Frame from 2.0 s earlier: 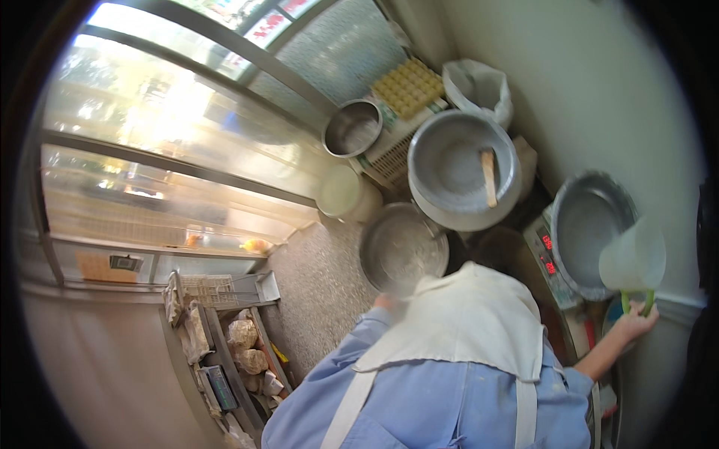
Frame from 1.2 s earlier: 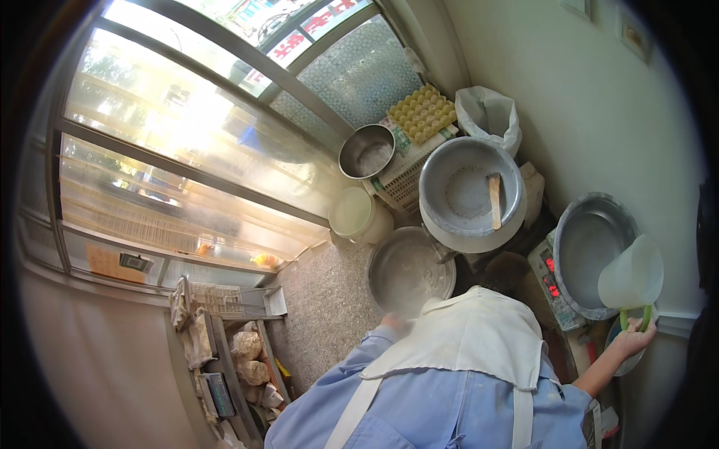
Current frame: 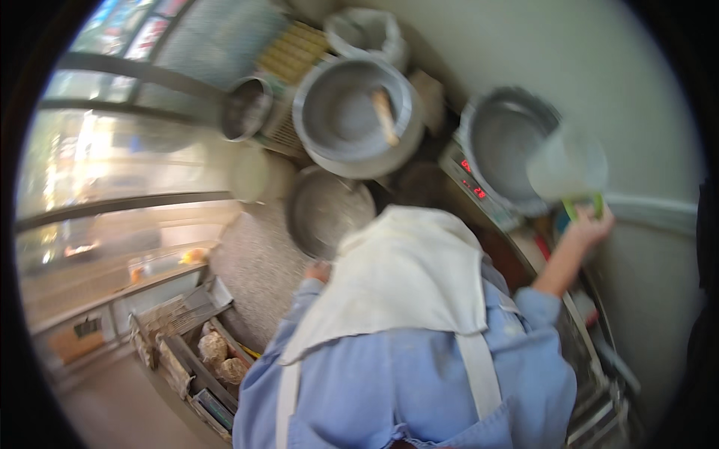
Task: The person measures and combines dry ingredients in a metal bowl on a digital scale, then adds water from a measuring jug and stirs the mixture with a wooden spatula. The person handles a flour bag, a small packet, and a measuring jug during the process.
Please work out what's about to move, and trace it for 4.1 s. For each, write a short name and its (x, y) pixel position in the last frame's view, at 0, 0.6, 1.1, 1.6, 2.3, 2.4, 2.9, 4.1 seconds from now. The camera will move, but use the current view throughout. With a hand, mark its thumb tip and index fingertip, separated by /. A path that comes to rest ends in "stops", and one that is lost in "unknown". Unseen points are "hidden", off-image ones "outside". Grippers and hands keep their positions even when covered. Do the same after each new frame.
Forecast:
translucent measuring jug with green handle: (567, 166) (569, 161) (567, 163) (567, 163) (558, 176) (559, 176) (556, 175) (552, 166)
right hand: (586, 205)/(598, 203) (610, 200)/(604, 204) (608, 198)/(605, 197) (609, 195)/(605, 195) (597, 174)/(591, 183) (596, 173)/(590, 182) (593, 165)/(587, 176) (588, 150)/(583, 162)

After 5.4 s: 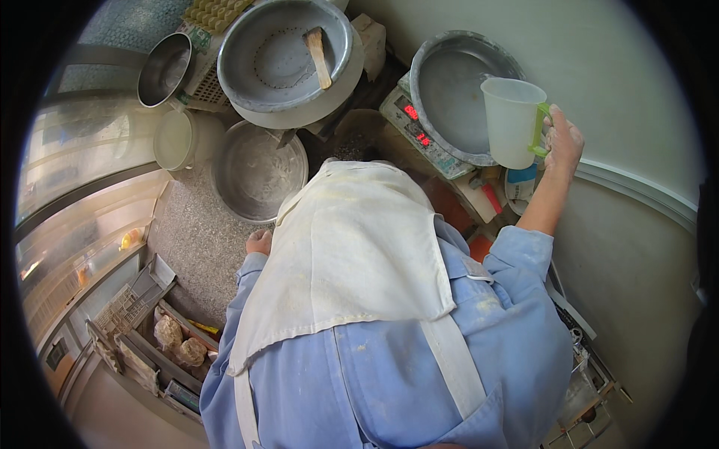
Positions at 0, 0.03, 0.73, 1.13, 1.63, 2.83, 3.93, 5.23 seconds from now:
translucent measuring jug with green handle: (513, 121) (513, 121) (516, 122) (516, 122) (529, 99) outside (162, 60) (161, 71)
left hand: (266, 232)/(264, 231) (266, 231)/(264, 231) (267, 232)/(266, 231) (266, 231)/(264, 231) (264, 230)/(262, 230) (276, 247)/(274, 249) (381, 310)/(385, 313) (291, 299)/(287, 302)
right hand: (554, 106)/(547, 118) (553, 106)/(547, 118) (557, 106)/(550, 119) (557, 106)/(551, 119) (583, 121)/(574, 125) (556, 23)/(552, 36) (178, 28)/(183, 33) outside

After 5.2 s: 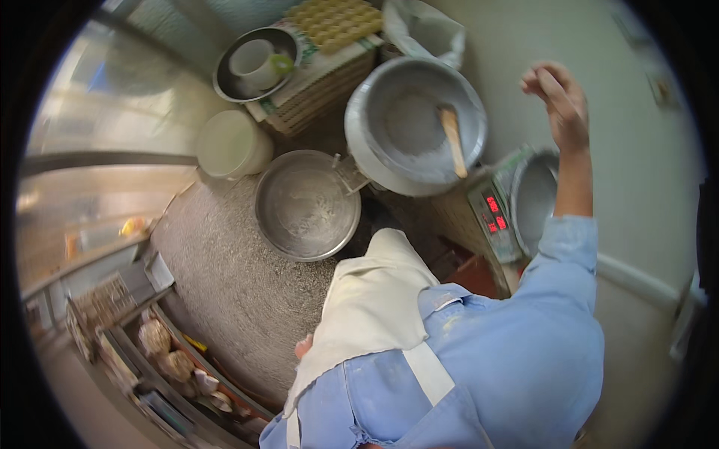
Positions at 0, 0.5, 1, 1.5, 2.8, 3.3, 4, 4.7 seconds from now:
wooden spatula: (453, 140) (453, 140) (453, 140) (449, 131) (606, 204) (569, 233) (553, 184) (535, 220)
left hand: (313, 341)/(309, 343) (282, 294)/(277, 296) (311, 288)/(306, 289) (315, 291)/(310, 292) (395, 199)/(393, 185) (325, 252)/(318, 251) (319, 278)/(315, 276) (326, 268)/(324, 267)
right hand: (545, 76)/(534, 70) (529, 265)/(528, 265) (486, 228)/(487, 231) (444, 158)/(450, 154) (590, 227)/(581, 232) (575, 242)/(568, 243) (556, 180)/(550, 181) (548, 214)/(543, 219)

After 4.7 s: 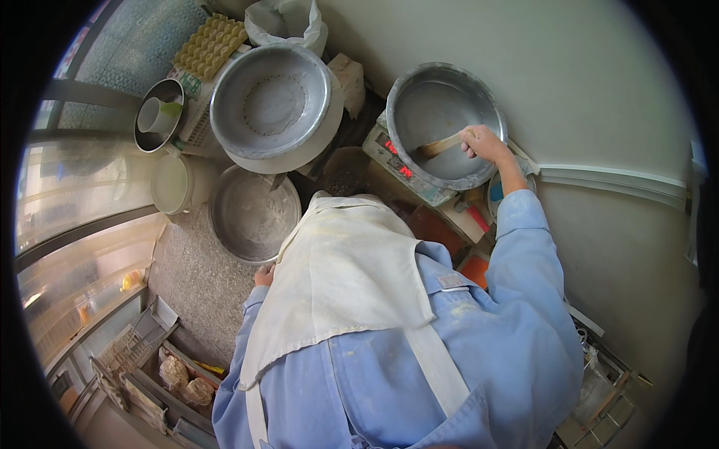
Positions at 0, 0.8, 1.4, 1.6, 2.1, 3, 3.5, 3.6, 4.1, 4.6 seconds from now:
wooden spatula: (443, 145) (472, 134) (435, 141) (444, 135) (473, 104) (436, 135) (441, 114) (445, 119) (489, 154) (466, 108)
right hand: (461, 132)/(461, 142) (477, 129)/(480, 133) (454, 132)/(455, 139) (463, 123)/(465, 128) (479, 97)/(482, 102) (454, 126)/(452, 133) (468, 116)/(459, 120) (473, 122)/(463, 128) (511, 155)/(502, 163) (479, 92)/(480, 100)

